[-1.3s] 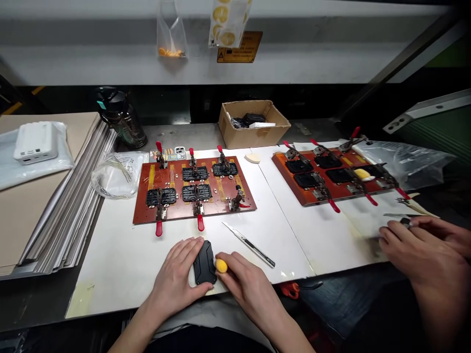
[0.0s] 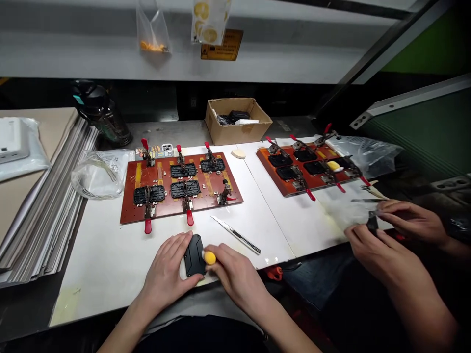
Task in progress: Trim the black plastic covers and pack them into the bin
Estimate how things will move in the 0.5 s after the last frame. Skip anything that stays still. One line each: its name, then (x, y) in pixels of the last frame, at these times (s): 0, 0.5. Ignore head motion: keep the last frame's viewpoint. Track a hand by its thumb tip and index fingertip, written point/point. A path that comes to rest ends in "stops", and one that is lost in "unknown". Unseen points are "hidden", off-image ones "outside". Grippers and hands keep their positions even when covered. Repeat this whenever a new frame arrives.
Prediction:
yellow and white tube: (210, 258) (214, 247)
right hand: (210, 262)/(203, 252) (213, 250)/(209, 240)

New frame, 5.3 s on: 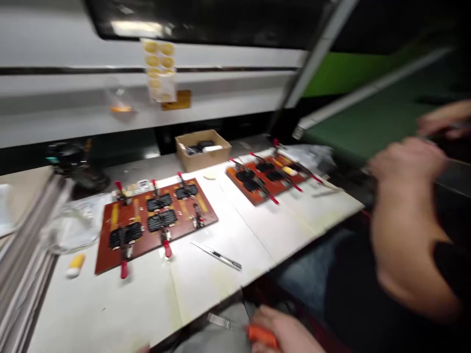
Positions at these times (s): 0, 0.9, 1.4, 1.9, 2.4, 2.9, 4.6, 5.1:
small clear plastic bag: hidden hidden (76, 219) (88, 258) (105, 341) (85, 318) hidden hidden
orange air blow gun: (262, 336) (265, 292) stops

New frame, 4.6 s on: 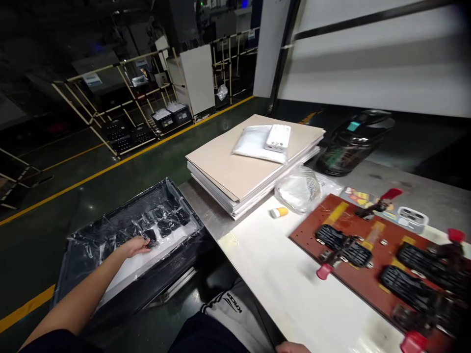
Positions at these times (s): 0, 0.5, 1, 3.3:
black plastic cover: hidden hidden outside (365, 233)
red-handled toggle clamp: (379, 204) (379, 204) (379, 204) (380, 216)

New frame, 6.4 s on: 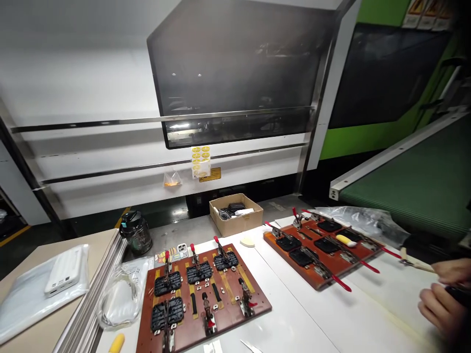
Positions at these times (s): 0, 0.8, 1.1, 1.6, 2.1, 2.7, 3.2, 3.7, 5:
metal utility knife: (252, 348) (252, 348) outside outside outside outside outside outside outside

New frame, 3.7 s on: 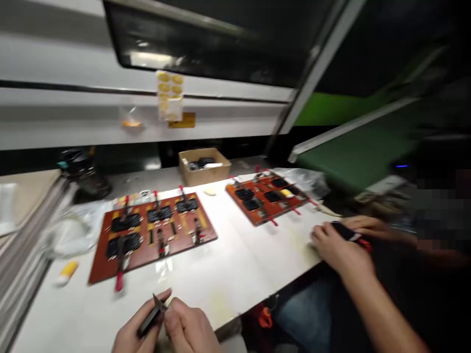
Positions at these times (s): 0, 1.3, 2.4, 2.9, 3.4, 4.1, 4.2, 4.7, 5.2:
black plastic cover: hidden (138, 325) (147, 332) (143, 321) (142, 324) (134, 332) (136, 329) (141, 327) (137, 313)
metal utility knife: (165, 310) (167, 290) (157, 314) (136, 343) (136, 347) (170, 294) (174, 288) (197, 274) (209, 273)
right hand: (179, 294)/(181, 314) (172, 295)/(177, 318) (155, 315)/(155, 314) (139, 341)/outside (137, 345)/outside (168, 298)/(175, 325) (169, 294)/(173, 312) (187, 277)/(188, 274) (163, 311)/(162, 292)

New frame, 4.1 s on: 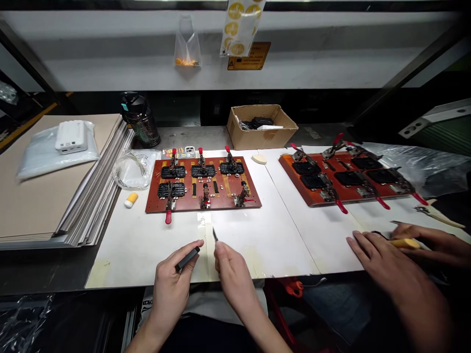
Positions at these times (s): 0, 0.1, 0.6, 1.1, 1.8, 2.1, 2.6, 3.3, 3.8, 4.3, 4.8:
black plastic cover: (187, 259) (188, 258) (192, 258) (189, 247) (189, 247) (186, 247) (186, 246) (185, 248) (187, 250) (187, 249) (189, 246)
yellow and white tube: (131, 200) (131, 200) (131, 200) (131, 200) (200, 273) (200, 246) (190, 252) (189, 248) (204, 228) (200, 233) (193, 276)
metal utility knife: (217, 243) (222, 239) (241, 235) (251, 237) stops
left hand: (198, 253)/(202, 241) (199, 252)/(203, 242) (194, 256)/(202, 251) (156, 251)/(171, 236) (185, 277)/(190, 262) (187, 267)/(189, 232) (187, 263)/(186, 224) (188, 267)/(187, 225) (189, 266)/(187, 226) (189, 266)/(187, 226) (193, 288)/(195, 251)
right hand: (215, 245)/(219, 267) (216, 243)/(217, 256) (232, 234)/(231, 232) (207, 252)/(206, 238) (201, 271)/(196, 269) (201, 251)/(199, 243) (196, 256)/(190, 249) (194, 252)/(192, 248) (202, 232)/(201, 226) (200, 243)/(198, 236) (194, 280)/(205, 280)

